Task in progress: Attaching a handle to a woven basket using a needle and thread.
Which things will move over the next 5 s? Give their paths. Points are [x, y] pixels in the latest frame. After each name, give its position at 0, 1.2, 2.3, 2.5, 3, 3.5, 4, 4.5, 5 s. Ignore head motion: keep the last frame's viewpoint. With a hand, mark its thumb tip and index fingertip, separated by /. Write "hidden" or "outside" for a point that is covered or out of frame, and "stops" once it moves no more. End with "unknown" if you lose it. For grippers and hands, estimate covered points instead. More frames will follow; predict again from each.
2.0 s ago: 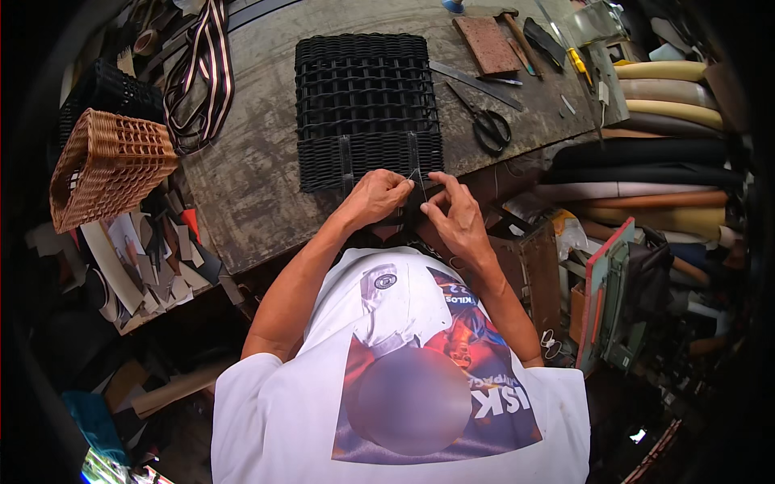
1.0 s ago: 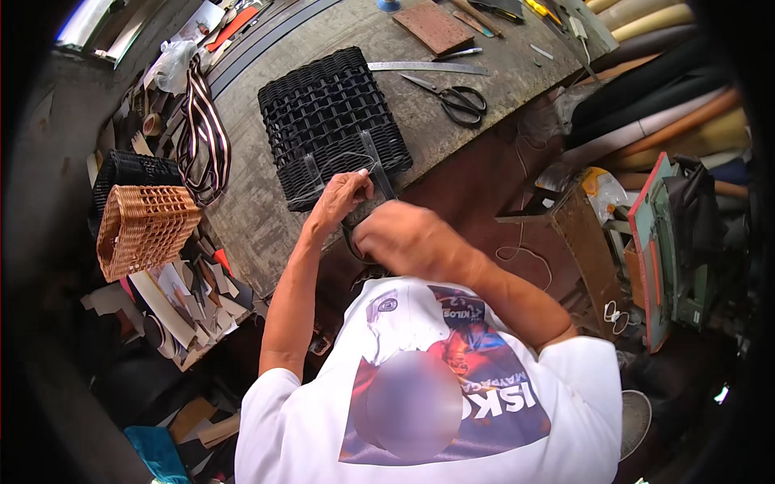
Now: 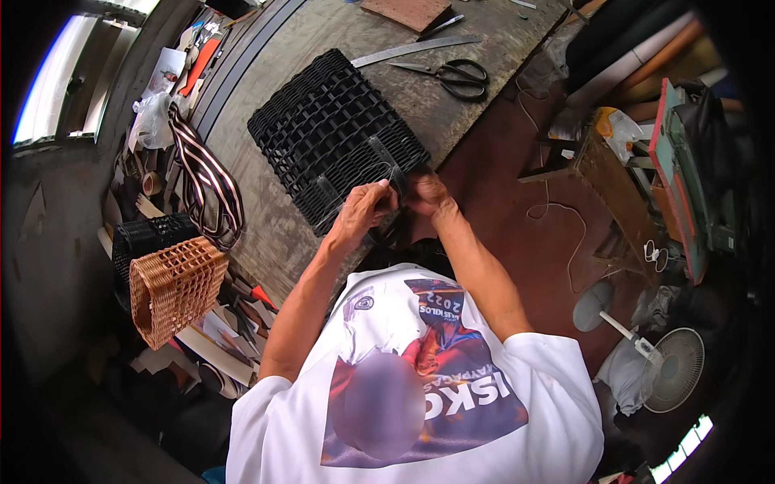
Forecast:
needle with white thread: [383, 172] [406, 189] [398, 170] [396, 170] [398, 169] [388, 154] [417, 172] [429, 209] [427, 200]
left hand: [387, 177]/[394, 207] [386, 174]/[395, 192] [363, 182]/[374, 159] [369, 184]/[385, 157] [395, 186]/[387, 150] [405, 167]/[398, 156] [395, 156]/[388, 153] [377, 155]/[379, 140] [322, 221]/[315, 192]
right hand: [403, 171]/[394, 163] [580, 287]/[580, 286] [409, 173]/[408, 171] [408, 175]/[404, 172] [409, 171]/[408, 170] [402, 160]/[396, 159] [423, 185]/[417, 183] [445, 214]/[437, 210] [445, 207]/[428, 199]

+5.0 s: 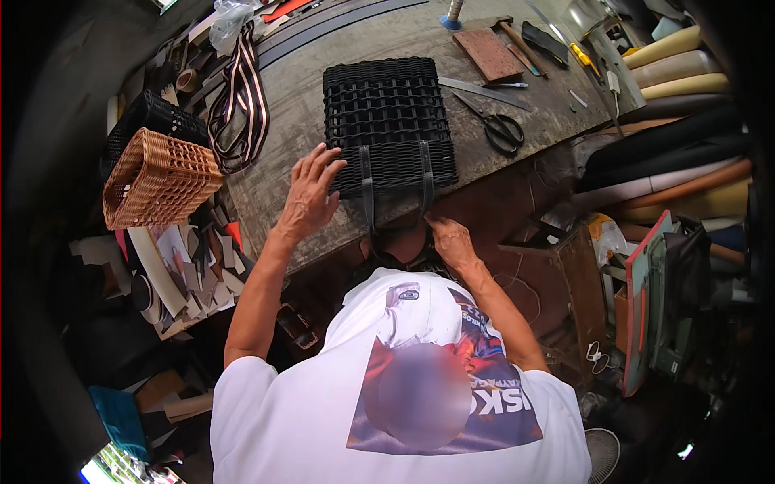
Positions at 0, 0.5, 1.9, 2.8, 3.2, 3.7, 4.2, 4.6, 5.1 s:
black woven basket with leather handles: [387, 126] [396, 136] [365, 131] [371, 133] [372, 139] [374, 141] [367, 147] stops
needle with white thread: [426, 215] [460, 155] [434, 139] [444, 135] [430, 139] [425, 116] [408, 105] [404, 104] hidden
left hand: [336, 186]/[346, 156] [342, 120]/[362, 93] [374, 114]/[376, 107] [386, 98]/[374, 99] [379, 100]/[364, 103] [384, 111]/[372, 112] [386, 109]/[377, 114] stops
right hand: [438, 227]/[427, 215] [478, 179]/[464, 157] [517, 195]/[514, 186] [612, 273]/[610, 265] [628, 276]/[625, 272] [507, 77]/[502, 75] [437, 77]/[442, 77] stops

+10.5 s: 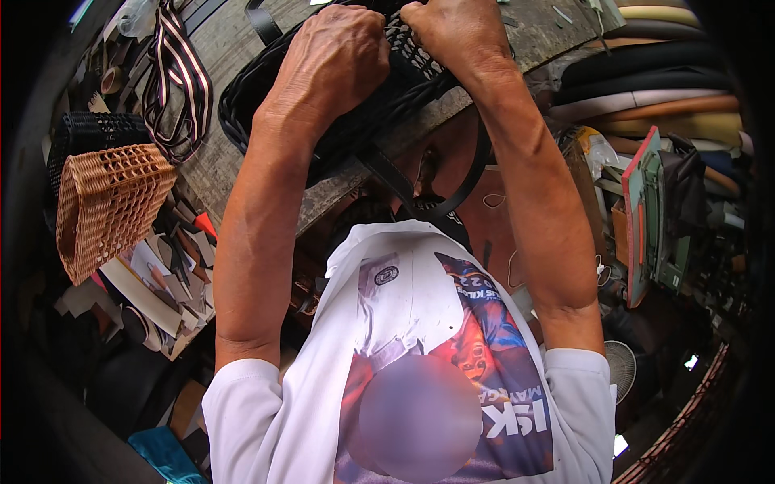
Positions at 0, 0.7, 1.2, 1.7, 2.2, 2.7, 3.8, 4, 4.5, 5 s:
black woven basket with leather handles: [351, 82] [352, 83] [350, 82] [351, 76] [355, 79] [362, 75] [360, 71] stops
needle with white thread: hidden hidden hidden hidden [388, 36] [372, 27] [469, 22] [460, 40] [441, 33] [440, 27]
left hand: [378, 32]/[359, 41] [376, 34]/[359, 41] [373, 31]/[354, 40] [366, 39]/[354, 47] [365, 49]/[353, 56] [367, 53]/[357, 59] [371, 53]/[358, 59] [371, 55]/[355, 60] [375, 46]/[358, 50] [374, 48]/[360, 48]
right hand: [416, 4]/[421, 1] outside outside outside outside [374, 26]/[401, 13] [663, 175]/[661, 164] [669, 231]/[665, 229] [573, 155]/[578, 136] [499, 47]/[511, 45]

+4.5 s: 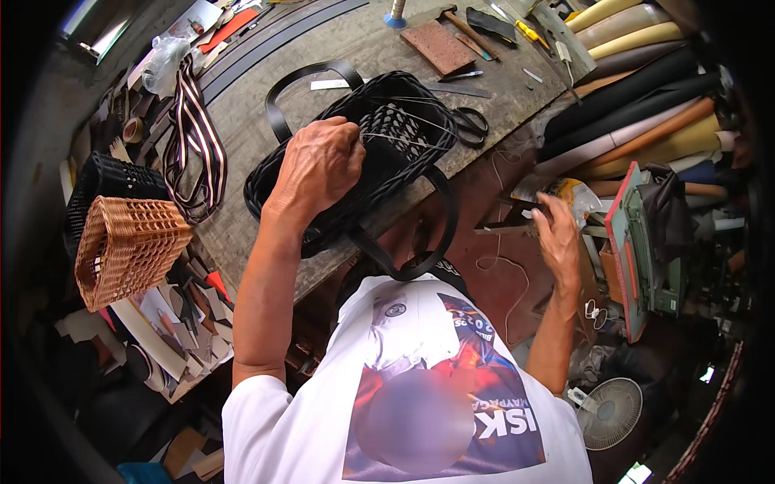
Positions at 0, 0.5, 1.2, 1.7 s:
right hand: [538, 212]/[542, 194] [456, 134]/[467, 129] [448, 150]/[441, 116] [452, 134]/[451, 127]

